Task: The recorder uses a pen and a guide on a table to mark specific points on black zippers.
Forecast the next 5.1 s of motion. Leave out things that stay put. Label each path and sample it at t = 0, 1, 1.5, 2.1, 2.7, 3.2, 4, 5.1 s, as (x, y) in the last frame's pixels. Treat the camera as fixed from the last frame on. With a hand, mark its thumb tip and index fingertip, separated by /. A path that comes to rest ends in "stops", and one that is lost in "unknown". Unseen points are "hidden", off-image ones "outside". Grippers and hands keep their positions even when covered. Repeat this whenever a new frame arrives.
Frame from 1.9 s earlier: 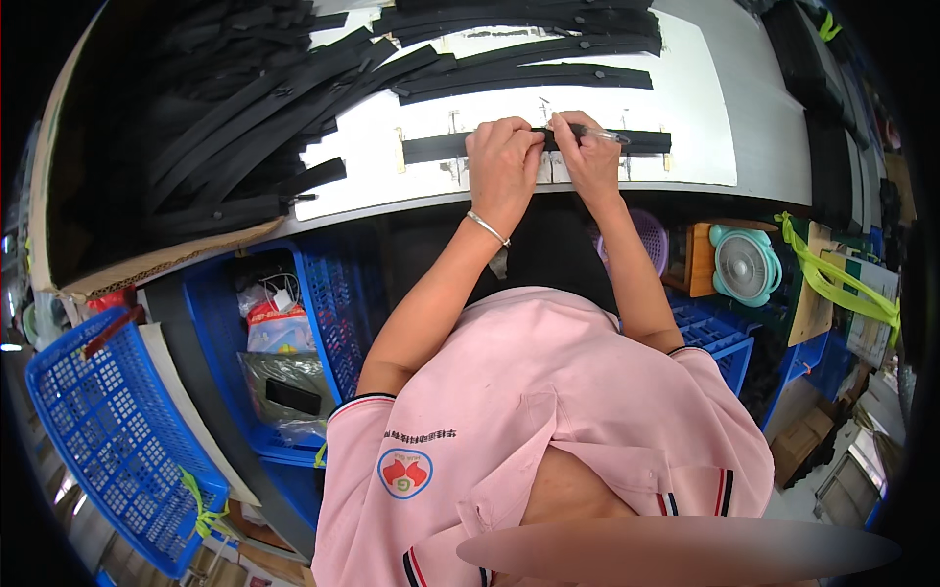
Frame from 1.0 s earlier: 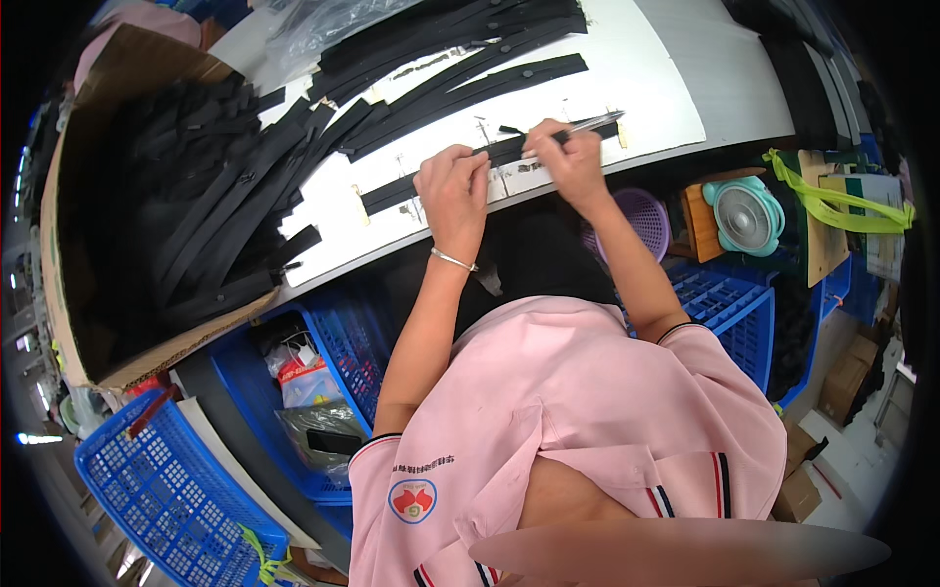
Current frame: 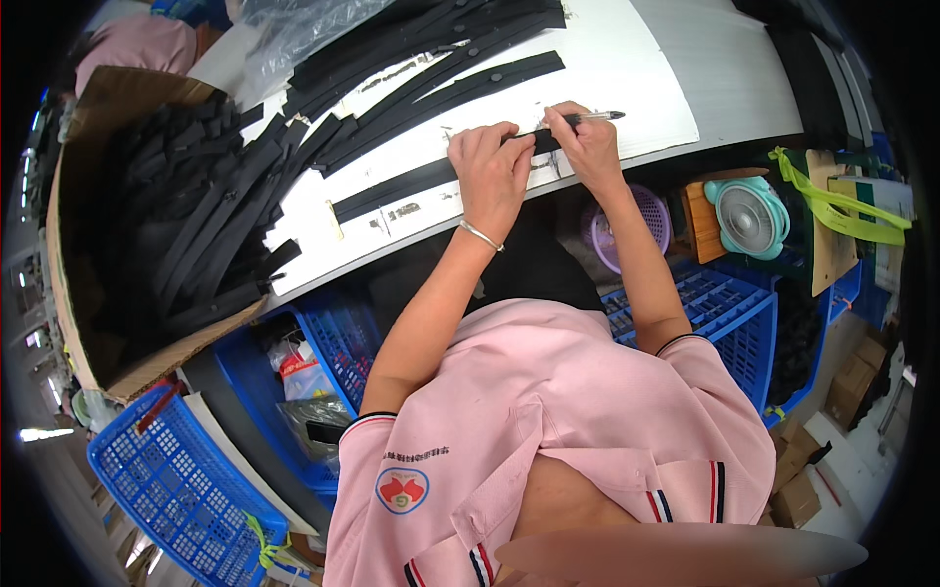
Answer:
pen with black grip: (585, 119) (620, 123) (620, 122) (612, 118) (525, 205) (604, 183) (439, 153) (420, 175)
black zipper: (461, 166) (460, 163) (441, 104) stops
black zipper: hidden hidden (256, 212) (257, 218) (389, 194) (450, 170) (438, 177) (432, 180)
left hand: (529, 151)/(529, 141) (533, 169)/(525, 140) (433, 125)/(433, 95) (302, 186)/(298, 178) (476, 190)/(458, 155) (429, 222)/(391, 191) (426, 223)/(383, 196) (426, 224)/(382, 195)
right hand: (548, 114)/(549, 122) (578, 116)/(571, 131) (581, 112)/(572, 124) (570, 109)/(564, 114) (512, 177)/(507, 151) (592, 150)/(593, 127) (397, 168)/(400, 170) (389, 193)/(393, 192)

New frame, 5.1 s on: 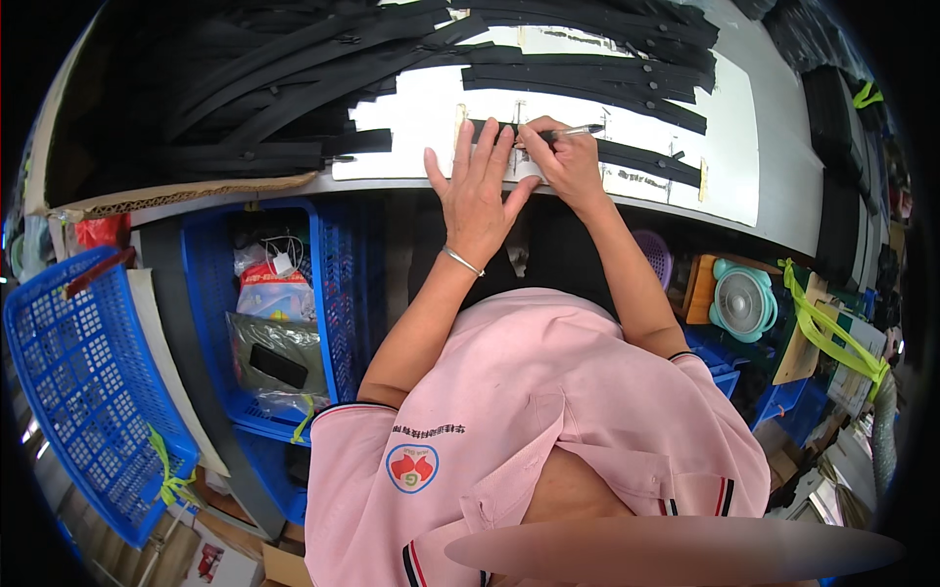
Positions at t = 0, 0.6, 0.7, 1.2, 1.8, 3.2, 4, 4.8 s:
pen with black grip: (561, 135) (653, 149) (652, 149) (640, 149) (644, 156) (706, 191) (696, 174) (714, 191)
black zipper: (587, 147) (588, 147) (590, 149) (590, 150) (592, 151) (601, 148) (586, 147) (587, 89)
left hand: (530, 181)/(510, 132) (528, 181)/(504, 133) (536, 182)/(511, 130) (588, 198)/(583, 153) (579, 195)/(583, 154) (649, 173)/(654, 167) unknown
right hand: (524, 134)/(521, 135) (624, 131)/(614, 138) (621, 131)/(614, 140) (611, 135)/(606, 140) (616, 149)/(609, 155) (687, 164)/(686, 162) (674, 157)/(668, 161) (698, 163)/(688, 155)

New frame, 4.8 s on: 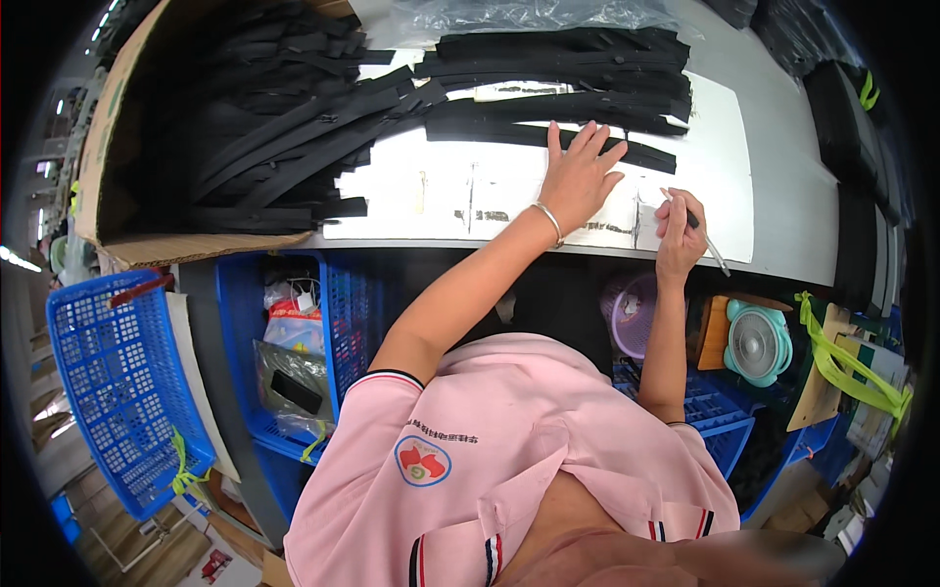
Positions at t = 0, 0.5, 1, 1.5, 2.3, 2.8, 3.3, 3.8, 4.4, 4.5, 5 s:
pen with black grip: (696, 229) (688, 222) (685, 212) (683, 202) (658, 217) (643, 257) (664, 254) (575, 195) (530, 186) (529, 187) (521, 190)
black zipper: hidden (323, 146) (316, 148) (318, 151) (507, 207) (536, 192) (549, 196) stops
left hand: (617, 178)/(620, 149) (390, 133)/(391, 114) (376, 123)/(372, 122) (375, 130)/(370, 112) (569, 211)/(569, 198) (535, 207)/(539, 189) (480, 230)/(471, 191) (485, 229)/(472, 190) stops
right hand: (676, 200)/(667, 193) (666, 191)/(661, 181) (663, 186)/(658, 179) (663, 177)/(656, 174) (650, 200)/(651, 186) (629, 238)/(642, 215) (648, 235)/(661, 209) (527, 181)/(523, 171) (494, 183)/(493, 177) (494, 184)/(493, 180) (491, 194)/(493, 195)

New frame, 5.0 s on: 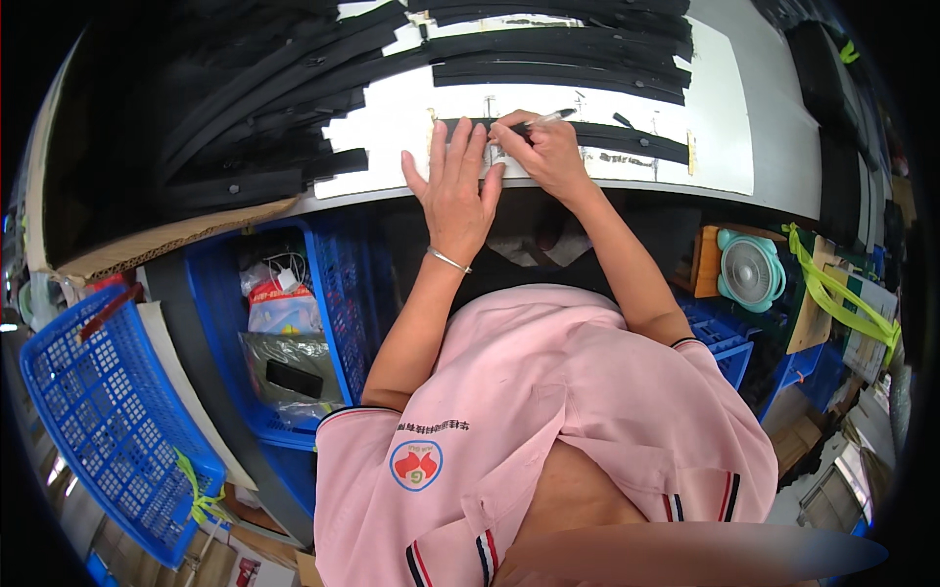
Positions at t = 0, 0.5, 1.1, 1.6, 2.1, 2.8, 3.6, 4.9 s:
pen with black grip: (532, 126) (629, 125) (623, 126) (616, 127) (688, 140) (680, 143) (661, 132) (650, 95)
black zipper: (564, 134) (569, 134) (569, 135) (570, 133) (574, 135) (569, 135) (541, 121) (553, 61)
left hand: (498, 168)/(480, 131) (495, 169)/(479, 131) (567, 172)/(565, 139) (562, 170)/(562, 139) (575, 166)/(576, 138) (634, 149)/(638, 142) (403, 65)/(396, 46) (428, 64)/(425, 62)
right hand: (500, 132)/(499, 134) (598, 114)/(590, 119) (588, 117)/(583, 124) (592, 130)/(585, 136) (663, 126)/(652, 129) (657, 131)/(649, 134) (636, 126)/(645, 115) (629, 87)/(644, 80)

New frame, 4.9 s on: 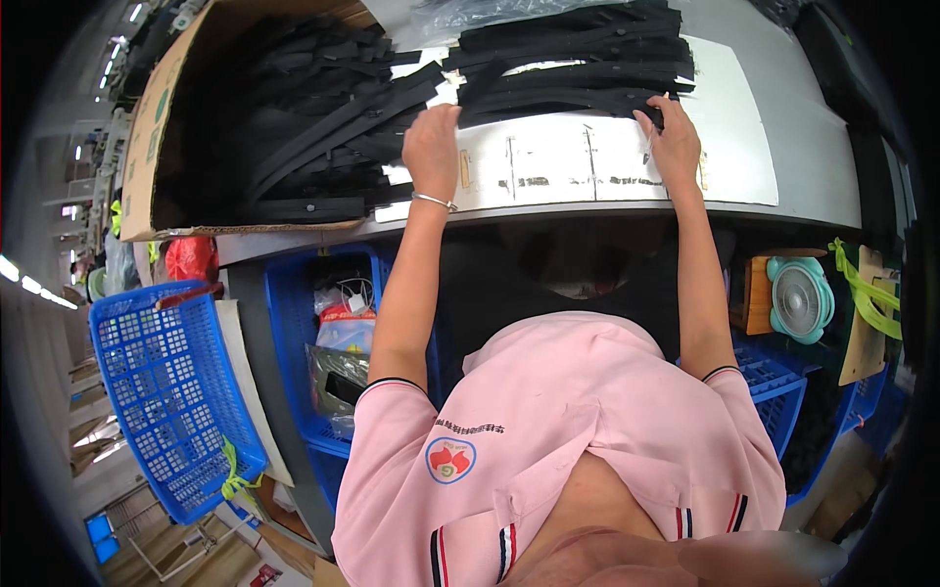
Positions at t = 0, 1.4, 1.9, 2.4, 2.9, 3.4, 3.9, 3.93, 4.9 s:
pen with black grip: (658, 117) (697, 204) (569, 150) (550, 154) (548, 159) (631, 145) (623, 149) (625, 149) (699, 142)
black zipper: (558, 100) (570, 114) stops
left hand: (456, 115)/(454, 113) (525, 206)/(497, 171) (530, 207)/(502, 171) (532, 206)/(504, 171) (531, 207)/(504, 171) (530, 209)/(500, 173) (585, 201)/(572, 166) (585, 199)/(573, 167) (574, 198)/(569, 170)
right hand: (637, 114)/(650, 105) (681, 185)/(685, 166) (540, 149)/(531, 144) (520, 154)/(521, 154) (520, 167)/(521, 170) (600, 139)/(596, 148) (595, 144)/(595, 153) (595, 144)/(595, 153) (667, 137)/(657, 148)

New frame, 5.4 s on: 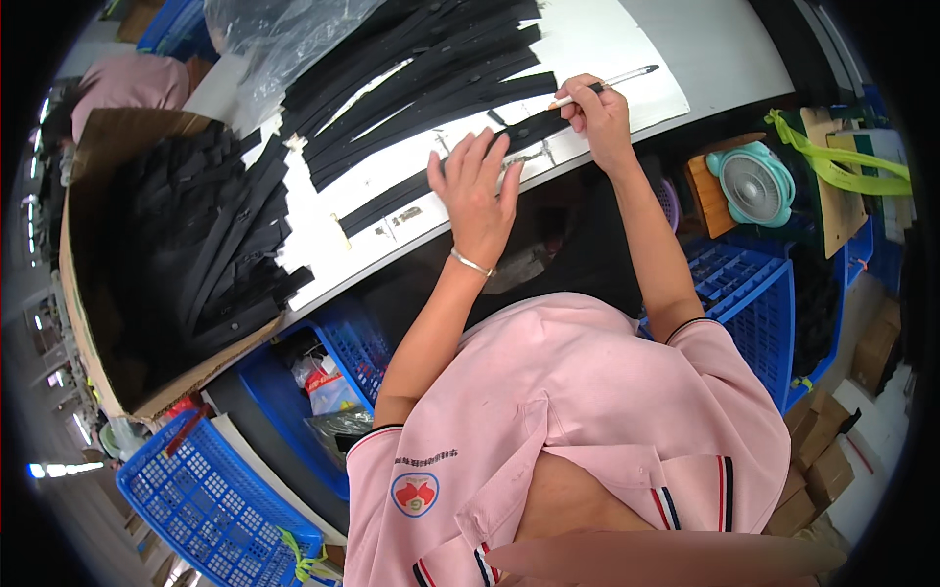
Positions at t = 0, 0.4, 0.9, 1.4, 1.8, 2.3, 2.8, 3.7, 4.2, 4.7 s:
pen with black grip: (604, 85) (655, 91) (584, 93) (565, 102) (574, 104) (584, 104) (604, 95) (538, 96) (538, 94) (541, 172)
black zipper: (458, 167) (461, 164) (459, 163) (456, 165) (460, 165) (454, 164) (432, 102) (415, 100) stops
black zipper: hidden hidden hidden hidden hidden hidden hidden (247, 245) (267, 235) (385, 222)
bunch of black zippers: hidden hidden hidden hidden hidden (228, 229) (228, 229) (252, 261) (262, 264) (271, 250)
left hand: (511, 168)/(500, 142) (526, 143)/(525, 129) (528, 140)/(527, 130) (530, 141)/(525, 132) (529, 142)/(526, 131) (536, 140)/(531, 120) (509, 101)/(481, 72) (302, 213)/(291, 204) (307, 205)/(305, 205) (437, 184)/(435, 178)
right hand: (570, 84)/(558, 98) (637, 80)/(619, 86) (554, 95)/(546, 104) (532, 108)/(545, 124) (541, 110)/(543, 120) (555, 114)/(554, 125) (570, 97)/(563, 105) (515, 88)/(507, 58) (518, 89)/(513, 60) (521, 143)/(511, 121)

